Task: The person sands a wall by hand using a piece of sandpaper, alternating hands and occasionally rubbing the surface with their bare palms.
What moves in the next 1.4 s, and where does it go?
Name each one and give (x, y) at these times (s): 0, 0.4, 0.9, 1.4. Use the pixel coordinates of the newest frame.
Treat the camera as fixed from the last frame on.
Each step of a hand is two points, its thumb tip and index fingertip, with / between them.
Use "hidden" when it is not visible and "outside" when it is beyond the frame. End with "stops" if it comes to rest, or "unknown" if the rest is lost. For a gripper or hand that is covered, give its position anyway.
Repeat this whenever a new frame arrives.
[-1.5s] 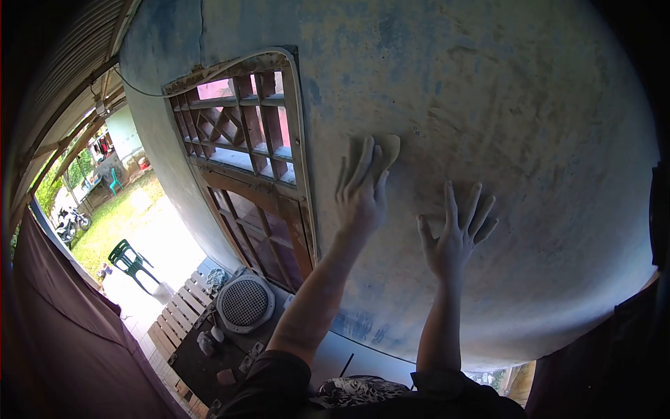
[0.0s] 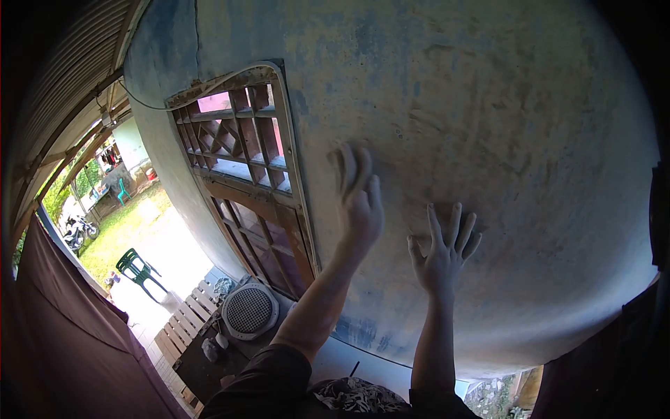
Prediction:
piece of sandpaper: (345, 163) (343, 155) (359, 215) (377, 248)
left hand: (372, 176)/(364, 149) (356, 160)/(352, 144) (348, 207)/(355, 196) (375, 246)/(378, 248)
right hand: (412, 237)/(428, 208) (411, 241)/(431, 212) (407, 244)/(422, 215) (372, 260)/(377, 239)

